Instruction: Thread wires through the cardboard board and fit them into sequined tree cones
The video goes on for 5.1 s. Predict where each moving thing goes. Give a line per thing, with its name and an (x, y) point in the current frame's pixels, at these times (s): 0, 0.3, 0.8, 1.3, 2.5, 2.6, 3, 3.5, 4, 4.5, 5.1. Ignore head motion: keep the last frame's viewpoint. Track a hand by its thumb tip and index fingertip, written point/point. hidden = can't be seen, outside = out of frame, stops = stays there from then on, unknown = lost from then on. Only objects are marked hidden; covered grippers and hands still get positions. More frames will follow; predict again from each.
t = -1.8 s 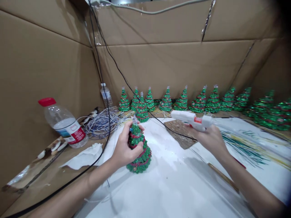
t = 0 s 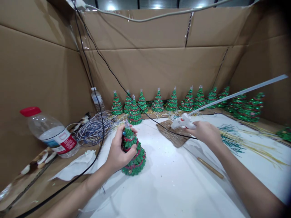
white hot glue gun: (182, 123) (181, 124) (183, 121) (171, 126) (164, 136) (164, 136) (164, 136) (164, 136) (164, 136) (162, 138) (154, 144)
left hand: (135, 144)/(132, 128) (135, 145)/(132, 128) (135, 144)/(132, 128) (135, 143)/(132, 128) (131, 135)/(132, 132) (131, 135)/(132, 131) (131, 135)/(133, 131) (132, 135)/(133, 131) (132, 135)/(133, 131) (134, 139)/(133, 129) (139, 142)/(134, 130)
right hand: (184, 128)/(193, 130) (184, 129)/(190, 131) (184, 127)/(192, 129) (180, 129)/(178, 126) (173, 136)/(172, 133) (173, 137)/(172, 133) (173, 137)/(171, 133) (173, 137)/(171, 133) (173, 137)/(171, 134) (174, 138)/(168, 134) (168, 144)/(161, 139)

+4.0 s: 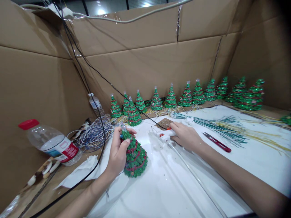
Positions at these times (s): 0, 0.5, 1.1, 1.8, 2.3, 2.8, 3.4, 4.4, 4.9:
green sequined Christmas tree cone: (133, 154) (132, 154) (132, 153) (129, 149) (128, 149) (128, 150) (125, 150) (72, 141) (80, 134)
white hot glue gun: (164, 134) (162, 137) (154, 143) stops
left hand: (129, 138)/(130, 133) (132, 141)/(129, 132) (137, 143)/(131, 132) (133, 141)/(127, 130) (133, 142)/(126, 130) (124, 127)/(126, 127) (109, 117)/(118, 121) unknown
right hand: (173, 134)/(171, 131) (174, 136)/(168, 132) (169, 142)/(161, 137) (209, 124)/(211, 122) (211, 127)/(214, 125) (210, 127)/(213, 126) (145, 126)/(148, 125) (82, 99)/(82, 98) (72, 77)/(95, 78)

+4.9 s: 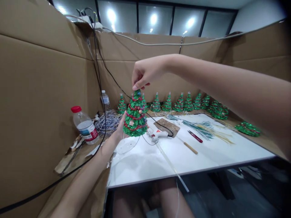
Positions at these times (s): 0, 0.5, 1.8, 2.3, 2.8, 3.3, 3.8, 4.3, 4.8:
green sequined Christmas tree cone: (136, 115) (140, 102) (141, 92) (140, 95) (140, 99) (139, 101) (133, 100) (131, 99) (143, 100)
left hand: (130, 111)/(143, 117) (137, 121)/(144, 124) (147, 141)/(141, 108) (145, 128)/(139, 112) (143, 126)/(142, 116) (136, 117)/(137, 118) (131, 114)/(131, 113) (129, 113)/(127, 112) (141, 121)/(139, 124)
right hand: (135, 90)/(140, 90) (139, 79)/(145, 79) (145, 61)/(149, 66) (143, 67)/(149, 71) (143, 70)/(150, 74) (141, 71)/(147, 77) (138, 70)/(146, 72) (137, 69)/(146, 72) (143, 67)/(149, 74)

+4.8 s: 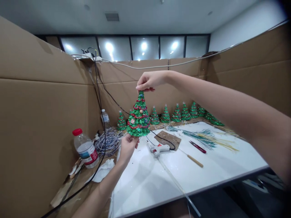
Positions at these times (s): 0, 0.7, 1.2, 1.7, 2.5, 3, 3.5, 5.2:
green sequined Christmas tree cone: (139, 117) (140, 133) (141, 130) (143, 133) (130, 124) (138, 122) (142, 117) (140, 149)
left hand: (140, 137)/(138, 140) (132, 143)/(135, 144) (145, 149)/(147, 140) (143, 141)/(142, 139) (121, 129)/(117, 123) (137, 137)/(131, 127) (137, 138)/(139, 142) (131, 134)/(132, 133)
right hand: (136, 90)/(142, 95) (140, 102)/(138, 106) (142, 100)/(139, 106) (152, 101)/(142, 107) (155, 101)/(154, 102) unknown

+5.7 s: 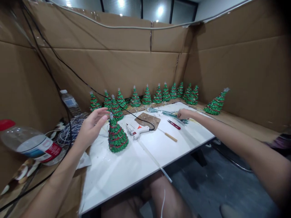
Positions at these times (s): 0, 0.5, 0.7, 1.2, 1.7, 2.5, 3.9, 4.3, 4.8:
green sequined Christmas tree cone: (117, 136) (117, 136) (117, 136) (117, 136) (117, 136) (115, 135) (113, 136) (105, 140) (101, 152)
thin yellow wire: hidden (174, 104) (159, 96) (128, 117) (123, 128) (131, 140) (130, 142) (129, 148) (118, 150)
left hand: (108, 116)/(108, 110) (107, 116)/(106, 109) (108, 117)/(107, 111) (107, 116)/(108, 111) (112, 120)/(112, 113) (110, 119)/(113, 114) (113, 123)/(110, 115) (100, 128)/(96, 120) (94, 171)/(83, 185)
right hand: (177, 119)/(177, 118) (172, 106)/(171, 105) (161, 99)/(159, 99) (134, 109)/(134, 109) (124, 126)/(121, 128) (124, 135)/(118, 134) (117, 138)/(115, 139) (113, 144)/(111, 145) (107, 153)/(102, 158)

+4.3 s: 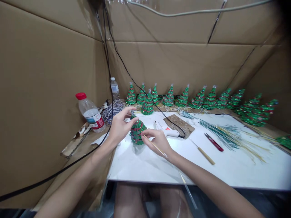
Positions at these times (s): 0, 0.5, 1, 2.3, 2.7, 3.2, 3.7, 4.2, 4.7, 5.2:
green sequined Christmas tree cone: (138, 130) (133, 140) (133, 143) (133, 141) (132, 140) (132, 140) (133, 143) (133, 146) (132, 146) (135, 143)
thin yellow wire: (157, 147) (149, 146) (144, 162) (134, 150) (133, 150) (134, 145) (134, 144) (135, 148) (135, 144) (138, 142)
left hand: (137, 119)/(136, 111) (127, 155)/(118, 162) (131, 166)/(131, 164) (148, 121)/(146, 127) (142, 115)/(141, 118) (146, 117)/(147, 121) (145, 124)/(150, 124) (142, 126)/(148, 126) (141, 130)/(148, 128) (142, 126)/(148, 125)
right hand: (144, 137)/(141, 137) (139, 144)/(134, 146) (137, 158)/(136, 156) (137, 153)/(135, 153) (132, 159)/(131, 158) (134, 152)/(131, 148) (134, 146)/(137, 147) (137, 149)/(136, 150) (138, 147)/(136, 145) (140, 144)/(139, 144)

